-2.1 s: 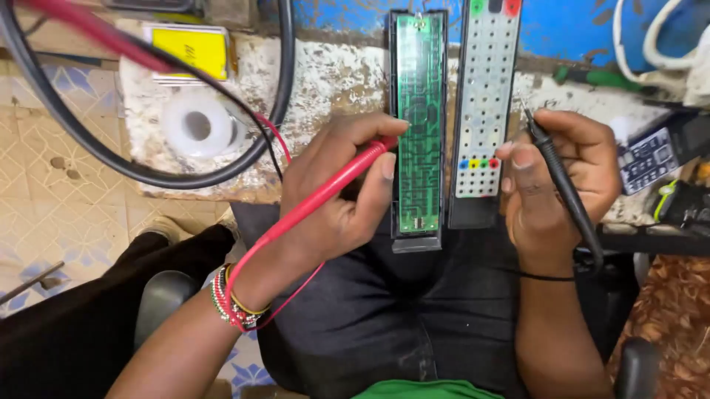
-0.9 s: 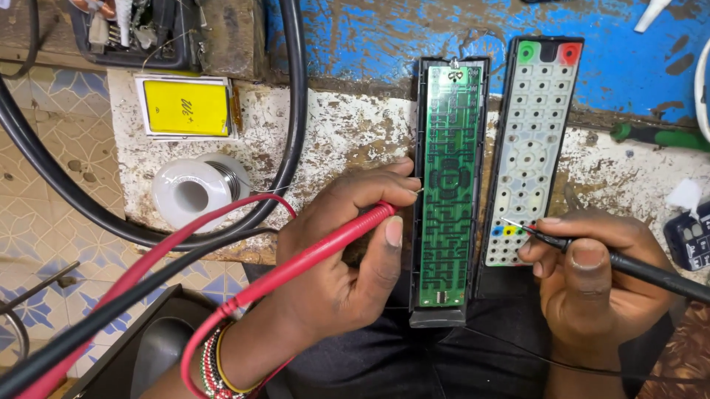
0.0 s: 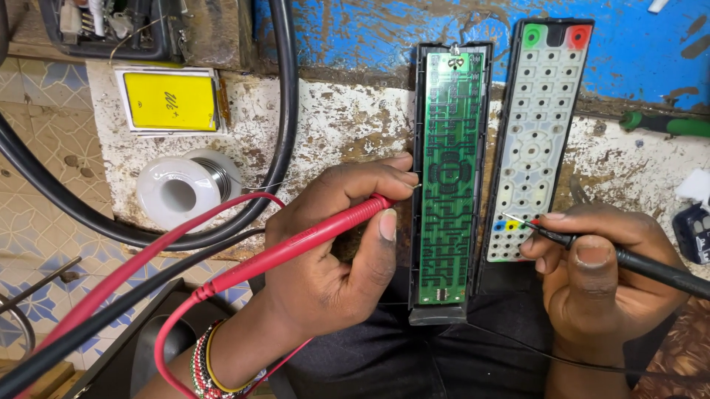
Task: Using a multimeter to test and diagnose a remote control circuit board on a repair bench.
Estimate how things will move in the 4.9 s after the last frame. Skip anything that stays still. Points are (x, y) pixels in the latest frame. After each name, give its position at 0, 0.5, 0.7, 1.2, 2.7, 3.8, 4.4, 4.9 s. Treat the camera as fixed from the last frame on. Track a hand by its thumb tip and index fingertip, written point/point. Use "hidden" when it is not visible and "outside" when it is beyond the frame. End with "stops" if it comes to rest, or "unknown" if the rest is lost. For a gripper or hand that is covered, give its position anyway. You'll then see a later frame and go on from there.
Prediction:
red multimeter probe: (300, 243) (303, 244) (303, 244) (305, 244) (308, 247) (320, 253) (322, 252) (326, 248)
black multimeter probe: (621, 258) (622, 257) (621, 257) (621, 257) (628, 266) (635, 274) (641, 275) (637, 266)
left hand: (388, 213)/(401, 189) (392, 215)/(404, 190) (391, 213)/(404, 190) (392, 215)/(404, 190) (407, 213)/(410, 187) (416, 221)/(414, 195) (418, 221)/(418, 193) (419, 219)/(421, 191)
right hand: (582, 234)/(554, 217) (581, 232)/(553, 217) (582, 232)/(552, 216) (583, 234)/(555, 217) (581, 240)/(536, 219) (583, 250)/(537, 225) (584, 247)/(538, 223) (581, 240)/(538, 219)

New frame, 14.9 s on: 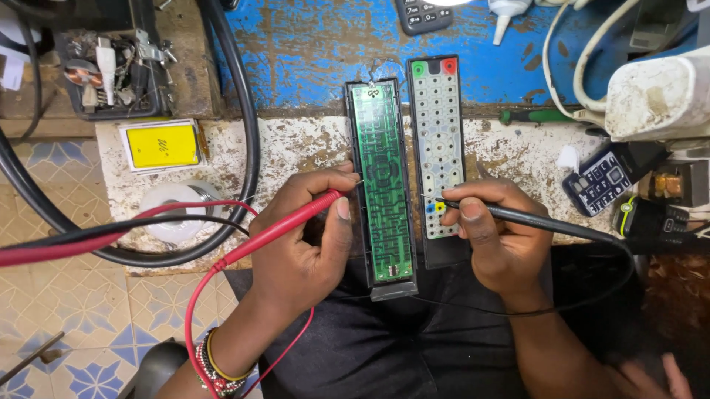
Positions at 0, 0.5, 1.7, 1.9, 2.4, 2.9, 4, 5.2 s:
black multimeter probe: (510, 215) (509, 221) (506, 214) (504, 214) (499, 227) (493, 231) (511, 219) (492, 222)
right hand: (469, 202)/(449, 194) (466, 207)/(444, 197) (466, 200)/(453, 194) (469, 202)/(456, 193) (469, 209)/(488, 198) (458, 212)/(479, 197) (481, 204)/(474, 195) (469, 218)/(466, 200)

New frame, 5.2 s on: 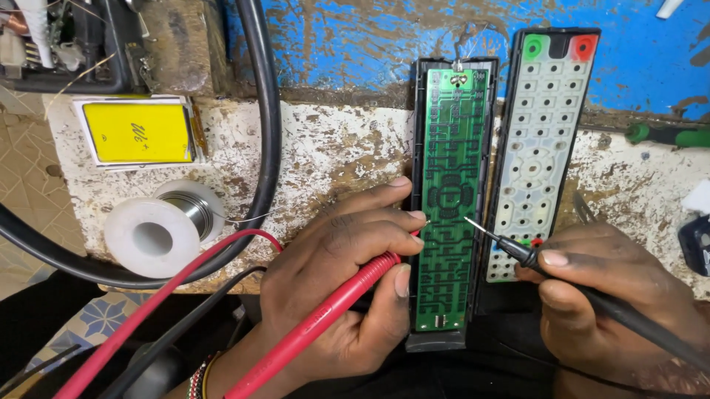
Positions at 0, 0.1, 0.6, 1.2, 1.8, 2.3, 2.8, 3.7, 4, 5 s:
red multimeter probe: (322, 316) (322, 316) (333, 311) (320, 309) (319, 308) (318, 309) (320, 306) (313, 301) (323, 303) (325, 308)
black multimeter probe: (588, 294) (586, 292) (574, 283) (591, 276) (594, 262) (594, 263) (595, 263) (598, 262) (581, 268) (529, 256)
remote half with green circuit board: (449, 203) (449, 203) (449, 203) (449, 203) (449, 203) (449, 203) (449, 203) (449, 203) (449, 203) (433, 210)
left hand: (398, 267)/(410, 243) (401, 264)/(413, 240) (401, 261)/(416, 233) (396, 255)/(407, 228) (397, 255)/(408, 226) (398, 255)/(409, 226) (397, 254)/(410, 228) (384, 258)/(403, 224) (390, 262)/(407, 226) (393, 264)/(405, 227)
right hand: (553, 279)/(551, 251) (552, 289)/(541, 246) (549, 281)/(537, 237) (613, 278)/(584, 250) (629, 258)/(589, 241) (627, 260)/(592, 239) (630, 259)/(589, 244) (606, 267)/(590, 231) (551, 255)/(558, 237) (458, 277)/(490, 243)

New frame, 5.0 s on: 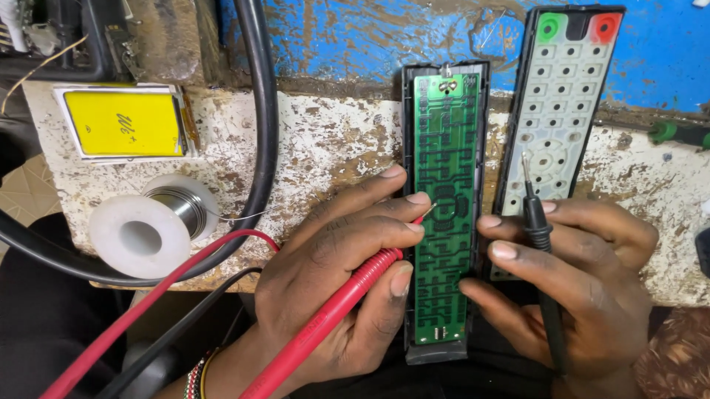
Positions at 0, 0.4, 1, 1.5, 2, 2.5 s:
black multimeter probe: (543, 260) (532, 277) (574, 286) (567, 298) (565, 293) (561, 238)
remote half with green circuit board: (443, 211) (434, 223) (433, 228) stops
right hand: (465, 280)/(501, 246) (490, 314)/(489, 274) (553, 306)/(571, 231) (538, 287)/(540, 243) (536, 279)/(551, 255) (569, 254)/(550, 197)

